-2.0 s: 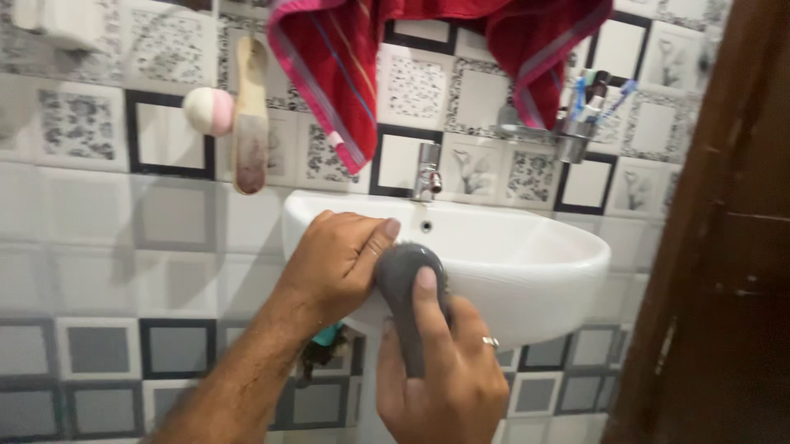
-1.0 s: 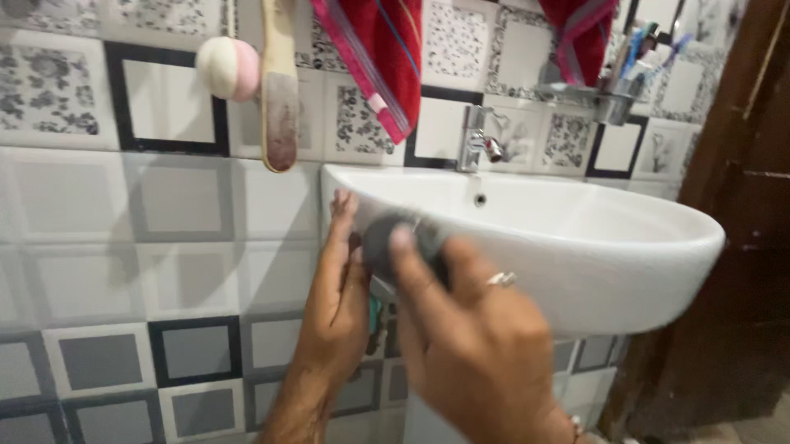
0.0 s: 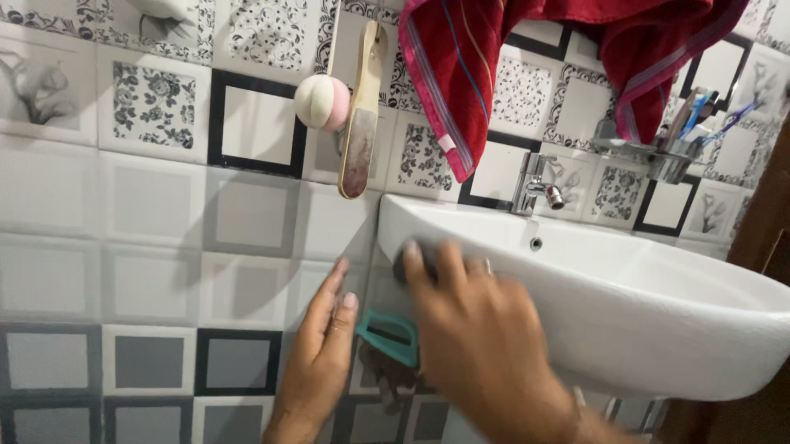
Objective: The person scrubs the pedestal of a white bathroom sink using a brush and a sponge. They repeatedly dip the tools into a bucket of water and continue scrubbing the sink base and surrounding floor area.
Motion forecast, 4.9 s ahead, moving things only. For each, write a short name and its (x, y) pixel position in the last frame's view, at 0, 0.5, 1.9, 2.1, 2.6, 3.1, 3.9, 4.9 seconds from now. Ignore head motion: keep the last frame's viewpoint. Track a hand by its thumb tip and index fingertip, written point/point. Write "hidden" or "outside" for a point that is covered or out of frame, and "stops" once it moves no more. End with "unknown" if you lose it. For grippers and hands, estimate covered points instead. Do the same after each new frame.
dark grey scrub brush: (415, 265) (340, 359) hidden hidden hidden hidden hidden hidden
blue-green sponge pad: hidden hidden outside outside outside outside (344, 437) (242, 418)
left hand: (347, 298)/(344, 264) (295, 363)/(281, 322) outside outside (320, 422)/(317, 412) outside (328, 440)/(328, 412) (237, 394)/(235, 386)
right hand: (440, 317)/(414, 249) (349, 382)/(339, 337) outside outside outside/(340, 428) (385, 434)/(381, 422) (327, 419)/(323, 424) (240, 366)/(230, 408)

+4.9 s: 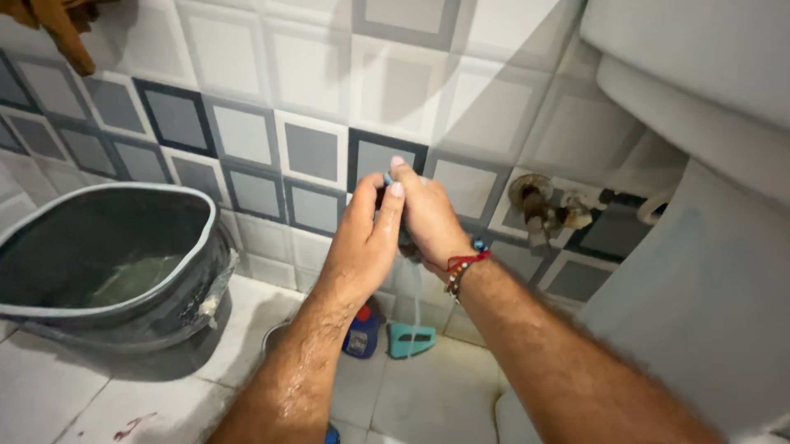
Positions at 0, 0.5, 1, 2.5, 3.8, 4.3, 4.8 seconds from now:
blue-green sponge pad: (400, 216) (415, 175) (420, 167) (338, 238) (431, 217) (420, 215) (380, 232)
dark worn scouring pad: (379, 298) (379, 298) (379, 298) (379, 298) (537, 188) (541, 189) (541, 199)
left hand: (396, 188)/(393, 181) (417, 172)/(402, 148) (426, 174)/(407, 143) (342, 247)/(334, 232) (428, 238)/(427, 200) (418, 231)/(413, 205) (379, 249)/(377, 221)
right hand: (400, 159)/(387, 203) (416, 126)/(402, 166) (420, 113)/(407, 153) (391, 307)/(388, 306) (550, 211)/(557, 174) (526, 222)/(533, 206) (425, 346)/(418, 320)

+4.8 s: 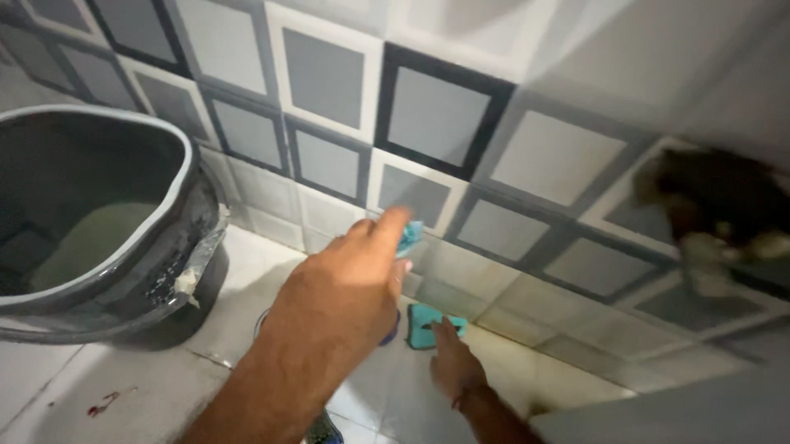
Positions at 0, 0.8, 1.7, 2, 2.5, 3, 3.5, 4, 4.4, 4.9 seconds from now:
teal scrubber with handle: (432, 327) (466, 384) outside outside outside hidden hidden hidden hidden hidden
blue-green sponge pad: (409, 236) (413, 205) (777, 305) (736, 299) (729, 308) (749, 312) outside outside hidden outside
left hand: (402, 267)/(405, 213) (404, 249)/(402, 164) (761, 390)/(759, 240) (724, 368)/(727, 238) (723, 382)/(719, 241) (734, 385)/(737, 250) outside/(787, 351) outside unknown
right hand: (439, 358)/(435, 322) (492, 389)/(496, 356) outside outside outside outside outside/(680, 411) outside unknown

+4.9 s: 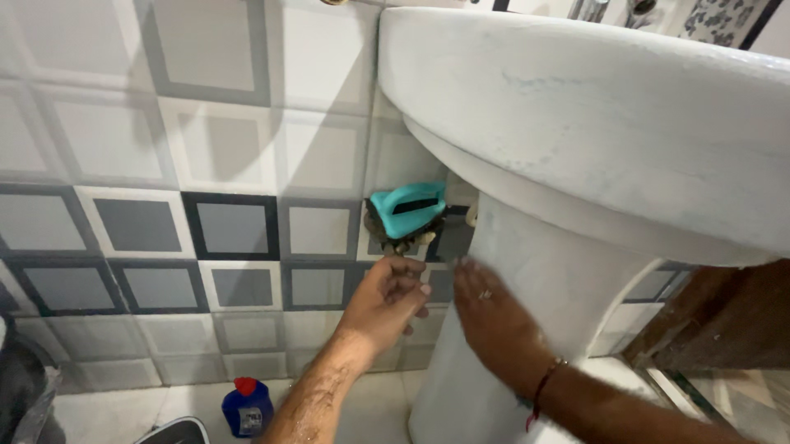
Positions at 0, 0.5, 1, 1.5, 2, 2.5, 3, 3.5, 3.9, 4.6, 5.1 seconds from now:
blue-green sponge pad: (458, 266) (464, 236) (463, 253) (463, 269) (453, 362) (422, 408) (432, 399) (417, 374) hidden hidden (397, 413)
left hand: (425, 291)/(420, 271) (399, 294)/(395, 277) (360, 283)/(356, 267) (355, 299)/(357, 286) (346, 311)/(345, 297) (356, 353)/(360, 335) (355, 357)/(364, 338) (351, 359)/(358, 340) (332, 373)/(336, 359) (324, 374)/(330, 352) (325, 386)/(333, 364)
right hand: (478, 326)/(457, 280) (493, 293)/(470, 260) (514, 300)/(486, 262) (498, 306)/(477, 268) (475, 394)/(456, 352) (447, 435)/(429, 402) (455, 423)/(439, 394) (442, 409)/(425, 373) outside/(407, 427) outside/(401, 434) (405, 443)/(397, 419)

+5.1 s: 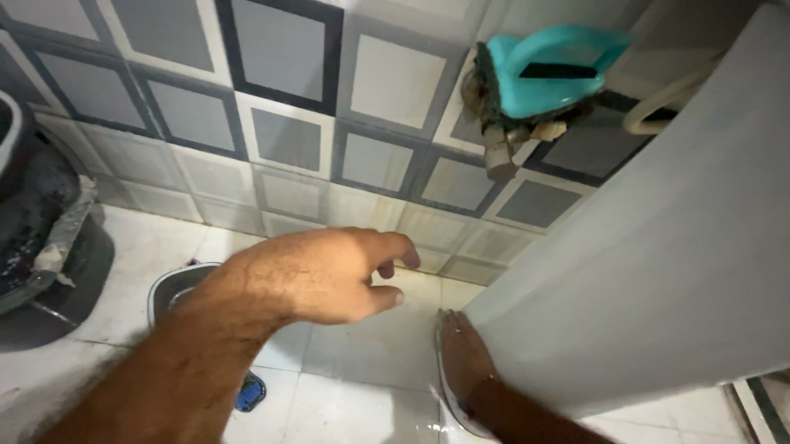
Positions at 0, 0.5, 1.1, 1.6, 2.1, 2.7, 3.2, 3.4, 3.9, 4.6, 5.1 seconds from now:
blue-green sponge pad: (442, 323) (463, 392) (615, 331) (723, 323) outside outside outside outside outside outside (731, 315)
left hand: (397, 300)/(408, 270) (399, 298)/(408, 261) (543, 326)/(549, 292) (555, 327)/(585, 282) (541, 332)/(560, 296) (567, 331)/(585, 305) (774, 330)/outside outside outside outside outside
right hand: (443, 355)/(441, 328) (479, 421)/(468, 388) (664, 379)/(650, 328) (741, 367)/(776, 326) (768, 370)/outside outside outside outside outside outside (742, 333)/(683, 306)

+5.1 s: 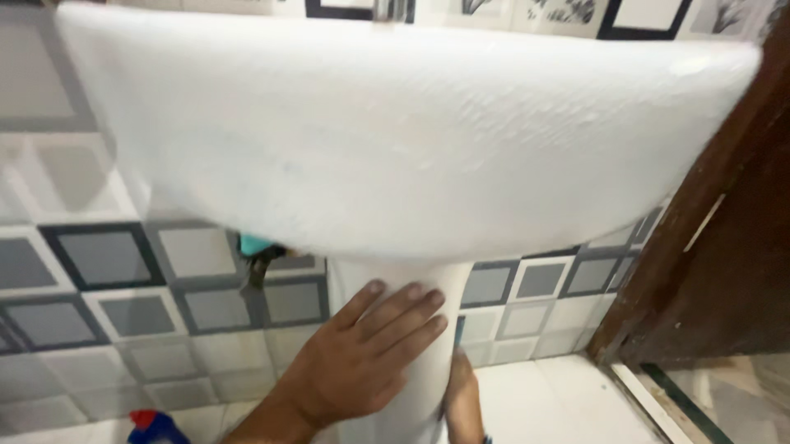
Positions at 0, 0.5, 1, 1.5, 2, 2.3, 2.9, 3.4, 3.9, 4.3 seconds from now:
blue-green sponge pad: (459, 332) (451, 335) (456, 330) (437, 266) (428, 394) (435, 326) (444, 394) (441, 410) (435, 316) (453, 364)
left hand: (401, 355)/(440, 318) (410, 354)/(451, 315) (420, 348)/(454, 315) (436, 335)/(444, 320) (435, 342)/(434, 320) (451, 336)/(448, 324) (457, 337)/(450, 331) (444, 370)/(441, 360) (447, 367)/(447, 363) (404, 359)/(424, 341)
right hand: (460, 343)/(439, 339) (454, 343)/(440, 334) (461, 338)/(453, 326) (446, 281)/(435, 263) (436, 393)/(424, 393) (444, 334)/(431, 322) (448, 393)/(433, 391) (446, 407)/(429, 410) (440, 337)/(428, 323) (450, 381)/(451, 363)

